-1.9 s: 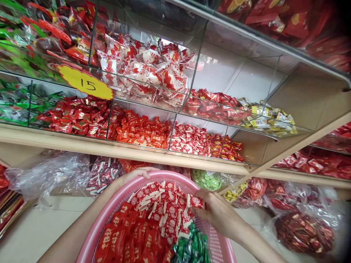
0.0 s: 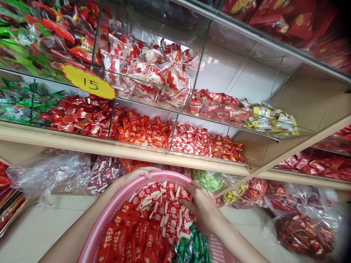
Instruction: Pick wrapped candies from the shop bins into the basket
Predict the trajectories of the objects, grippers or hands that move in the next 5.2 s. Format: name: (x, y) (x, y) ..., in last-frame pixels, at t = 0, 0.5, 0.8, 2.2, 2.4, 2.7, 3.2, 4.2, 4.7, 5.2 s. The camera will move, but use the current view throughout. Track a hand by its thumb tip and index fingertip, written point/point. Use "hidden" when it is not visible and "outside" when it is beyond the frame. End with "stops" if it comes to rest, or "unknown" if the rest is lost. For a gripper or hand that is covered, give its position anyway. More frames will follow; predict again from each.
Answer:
pink plastic basket: (158, 226) (159, 226) (159, 226) (160, 219) (161, 216) (161, 212) stops
right hand: (186, 199)/(185, 194) (186, 192)/(185, 190) (184, 192)/(183, 189) (199, 153)/(191, 148) (201, 143)/(196, 139) (194, 141)/(194, 139) (194, 142)/(195, 142) (188, 141)/(193, 144) unknown

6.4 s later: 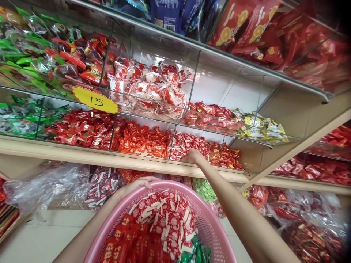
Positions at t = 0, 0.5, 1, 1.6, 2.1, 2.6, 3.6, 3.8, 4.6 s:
pink plastic basket: (161, 232) (160, 238) (159, 244) (159, 252) (159, 252) (161, 251) stops
handful of red and white candies: (185, 157) (187, 157) (201, 160) (177, 237) (185, 234) hidden hidden hidden hidden
right hand: (182, 162)/(187, 157) (183, 161)/(189, 159) (197, 167)/(199, 169) outside/(176, 250) (191, 246)/(188, 236) (175, 241)/(169, 238) (178, 248)/(171, 243) (178, 245)/(172, 244) (188, 244)/(185, 242)

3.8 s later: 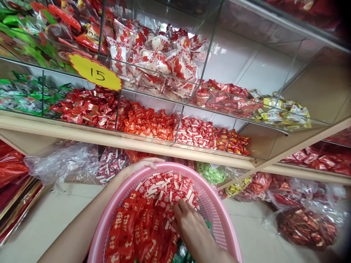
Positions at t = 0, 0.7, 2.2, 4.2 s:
right hand: (180, 217)/(175, 216) (189, 217)/(187, 215) (178, 203)/(182, 203) (188, 129)/(186, 124)

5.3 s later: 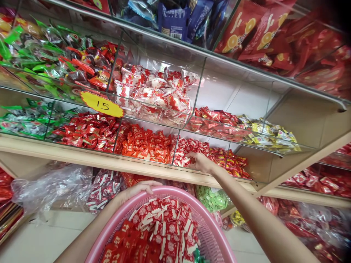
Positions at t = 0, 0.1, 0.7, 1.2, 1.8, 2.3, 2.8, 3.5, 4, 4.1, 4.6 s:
right hand: (189, 167)/(185, 158) (189, 167)/(184, 158) (188, 167)/(183, 155) (188, 165)/(183, 159) (187, 165)/(182, 161) (184, 164)/(182, 165) (185, 167)/(183, 162) (185, 165)/(184, 163) (186, 165)/(188, 164) (187, 163)/(190, 163) (184, 165)/(186, 167)

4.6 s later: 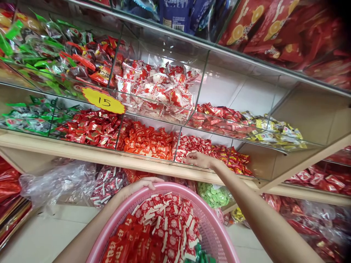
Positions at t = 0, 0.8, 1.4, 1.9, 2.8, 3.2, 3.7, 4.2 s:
pink plastic basket: (163, 234) (163, 233) (163, 234) (163, 236) (161, 243) stops
handful of red and white candies: (188, 159) (187, 157) (187, 156) (187, 154) (182, 206) (178, 203) (187, 201) (180, 208)
right hand: (186, 161)/(188, 164) (184, 161)/(184, 161) (182, 161)/(181, 155) (182, 157)/(181, 153) (182, 208)/(175, 197) (183, 212)/(174, 205) (187, 202)/(182, 199) (180, 211)/(176, 212)

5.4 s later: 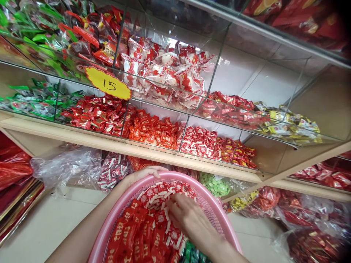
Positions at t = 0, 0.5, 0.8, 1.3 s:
right hand: (175, 210)/(170, 207) (170, 217)/(167, 217) (179, 202)/(176, 197) (176, 188)/(174, 184)

